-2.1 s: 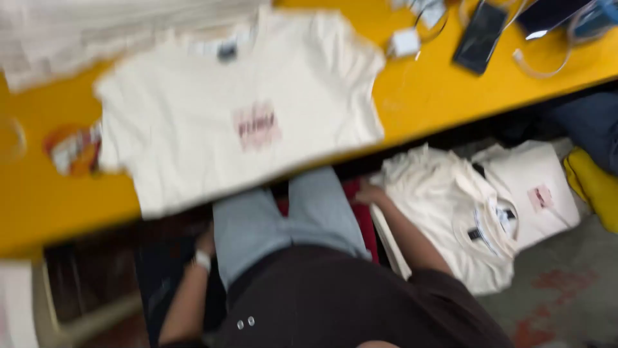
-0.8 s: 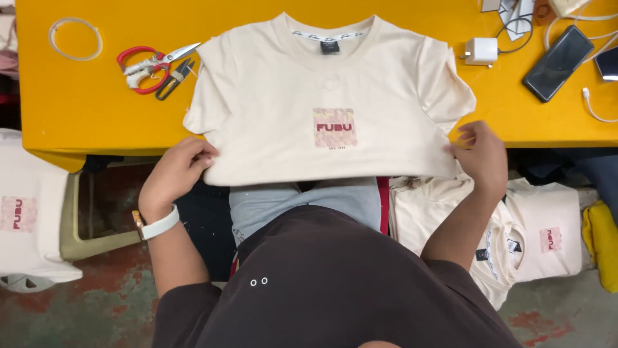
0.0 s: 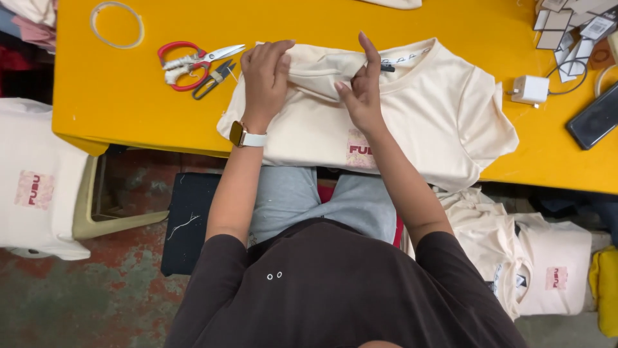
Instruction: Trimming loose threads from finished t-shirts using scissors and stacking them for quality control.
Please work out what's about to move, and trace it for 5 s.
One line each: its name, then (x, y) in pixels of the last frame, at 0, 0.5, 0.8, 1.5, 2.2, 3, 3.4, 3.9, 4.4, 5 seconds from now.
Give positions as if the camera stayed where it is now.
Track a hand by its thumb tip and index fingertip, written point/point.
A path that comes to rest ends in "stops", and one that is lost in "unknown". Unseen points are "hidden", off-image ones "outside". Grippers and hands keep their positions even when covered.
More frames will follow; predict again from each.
left hand: (287, 56)/(297, 47) (262, 51)/(272, 56) (259, 47)/(269, 51) (325, 45)/(318, 21) (325, 140)/(319, 120) (305, 97)/(308, 91) (305, 98)/(308, 89) (297, 98)/(299, 86) (321, 103)/(317, 85) (456, 149)/(453, 102)
right hand: (337, 80)/(362, 38) (337, 83)/(366, 41) (337, 82)/(363, 39) (426, 62)/(431, 36) (424, 146)/(433, 144) (443, 122)/(441, 114) (448, 120)/(440, 120) (447, 120)/(439, 121) (432, 124)/(444, 108) (541, 111)/(542, 116)

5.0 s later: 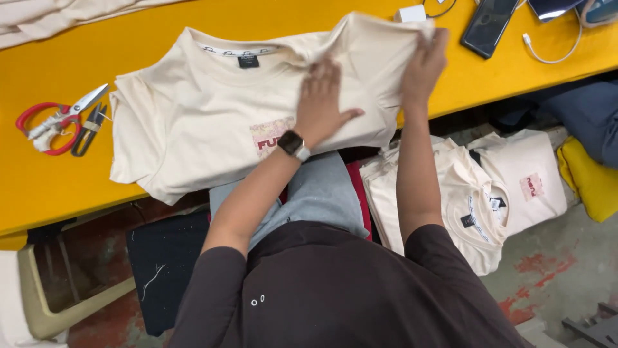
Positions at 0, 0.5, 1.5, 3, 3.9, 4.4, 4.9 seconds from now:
cream FUBU t-shirt: (266, 108) (246, 113) (254, 106) (249, 123) (243, 115) (260, 115) (249, 124)
left hand: (359, 105)/(337, 61) (266, 95)/(265, 81) (279, 144)/(277, 137) (260, 146)/(251, 138) (273, 146)/(267, 126) (125, 102)/(107, 92) (53, 118)/(62, 128)
right hand: (420, 38)/(423, 42) (357, 85)/(346, 69) (370, 138)/(367, 132) (385, 133)/(372, 160) (324, 154)/(321, 125) (351, 112)/(331, 83) (199, 114)/(195, 76)

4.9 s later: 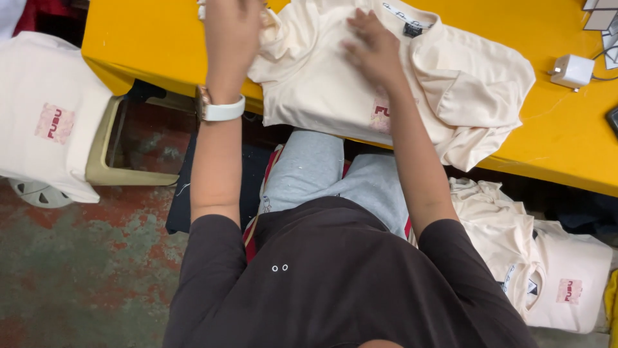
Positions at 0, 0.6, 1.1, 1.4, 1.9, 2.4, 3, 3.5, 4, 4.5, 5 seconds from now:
cream FUBU t-shirt: (381, 82) (400, 76) (394, 76) (395, 77) (401, 75) (408, 73) (401, 79) (406, 70) (400, 74) (455, 104) (432, 52)
left hand: outside (328, 36)/(331, 30) (347, 41)/(356, 42) (356, 113)/(365, 88) (322, 109)/(325, 97) (316, 88)/(320, 59) (341, 112)/(357, 99) (355, 99)/(366, 71) (333, 74)/(312, 82) (209, 66)/(206, 35) outside
right hand: (338, 52)/(353, 16) (429, 70)/(430, 57) (371, 99)/(371, 106) (365, 100)/(364, 97) (419, 110)/(406, 99) (451, 109)/(441, 97) (469, 110)/(445, 100) (442, 129)/(438, 119) (445, 147)/(464, 164) outside (532, 78)/(570, 51)

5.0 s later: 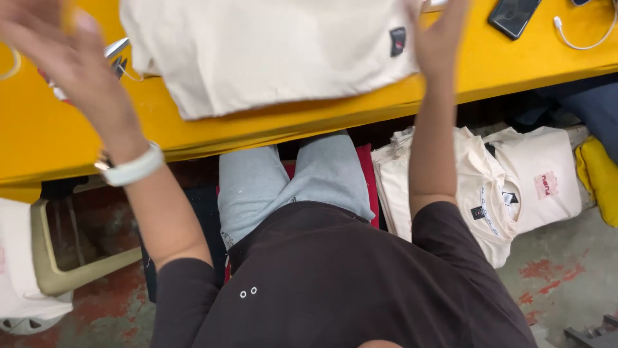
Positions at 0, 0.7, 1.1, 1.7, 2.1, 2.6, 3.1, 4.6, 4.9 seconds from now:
cream FUBU t-shirt: (280, 46) (274, 19) (282, 21) (283, 17) (283, 22) (279, 45) (275, 62) (261, 74) (262, 74)
black thread snips: (118, 68) (118, 68) (118, 68) (118, 68) (118, 68) (118, 68) (118, 68) (314, 88) (320, 99)
left hand: (98, 22)/(53, 4) (206, 90)/(207, 65) (266, 75)/(253, 44) (285, 80)/(272, 54) (270, 73)/(271, 62) (120, 114)/(104, 106) (347, 97)/(354, 88) (316, 92)/(311, 87) (326, 105)/(316, 98)
right hand: (385, 29)/outside (372, 7)/(365, 6) (290, 55)/(278, 29) (286, 58)/(286, 55) (268, 15)/(263, 17) (423, 67)/(438, 46) (412, 82)/(412, 75) (345, 105)/(345, 105) (342, 99)/(347, 97)

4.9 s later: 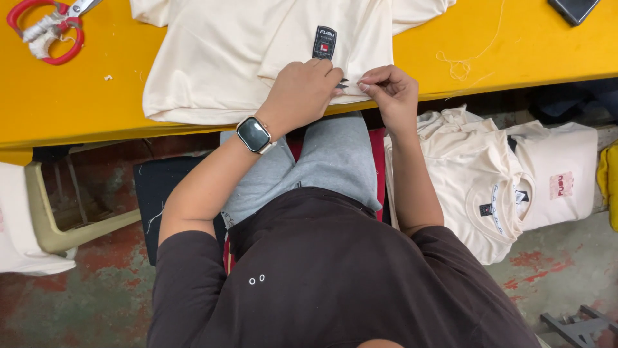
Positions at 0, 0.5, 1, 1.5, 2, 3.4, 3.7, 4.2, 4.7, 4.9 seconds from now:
black thread snips: (336, 83) (313, 48) (313, 67) (321, 71) (334, 84) (320, 62) (323, 66) (333, 73) (323, 62) (322, 64)
left hand: (343, 90)/(331, 82) (321, 56)/(319, 51) (318, 73)/(312, 63) (327, 81)/(316, 73) (335, 90)/(325, 80) (311, 75)/(320, 57) (329, 72)/(318, 63) (336, 79)/(326, 71) (332, 72)/(320, 61) (326, 74)/(319, 58)
right hand: (362, 85)/(367, 83) (349, 96)/(348, 98) (349, 84)/(345, 84) (348, 83)/(344, 84) (357, 80)/(353, 82) (361, 68)/(363, 75) (345, 71)/(343, 72) (351, 64)/(352, 72) (342, 69)/(344, 70) (351, 65)/(354, 70)

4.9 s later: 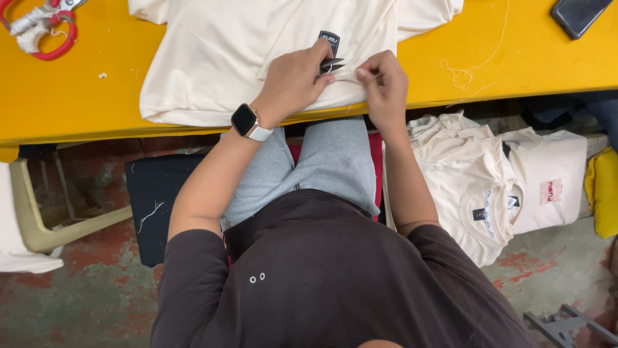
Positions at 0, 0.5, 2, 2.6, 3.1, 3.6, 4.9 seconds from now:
cream FUBU t-shirt: (272, 50) (273, 51) (276, 42) (275, 40) (290, 2) (280, 24) (295, 22)
black thread snips: (328, 66) (333, 71) (309, 65) (283, 91) (326, 97) (326, 106) (117, 41)
left hand: (332, 76)/(325, 60) (337, 79)/(325, 72) (332, 55)/(331, 42) (317, 78)/(316, 75) (316, 90)/(336, 82) (332, 90)/(342, 84) (157, 64)/(131, 37)
right hand: (358, 69)/(360, 74) (359, 72)/(356, 77) (346, 90)/(358, 64) (328, 95)/(342, 64) (330, 88)/(344, 57) (341, 90)/(355, 61) (405, 69)/(427, 42)

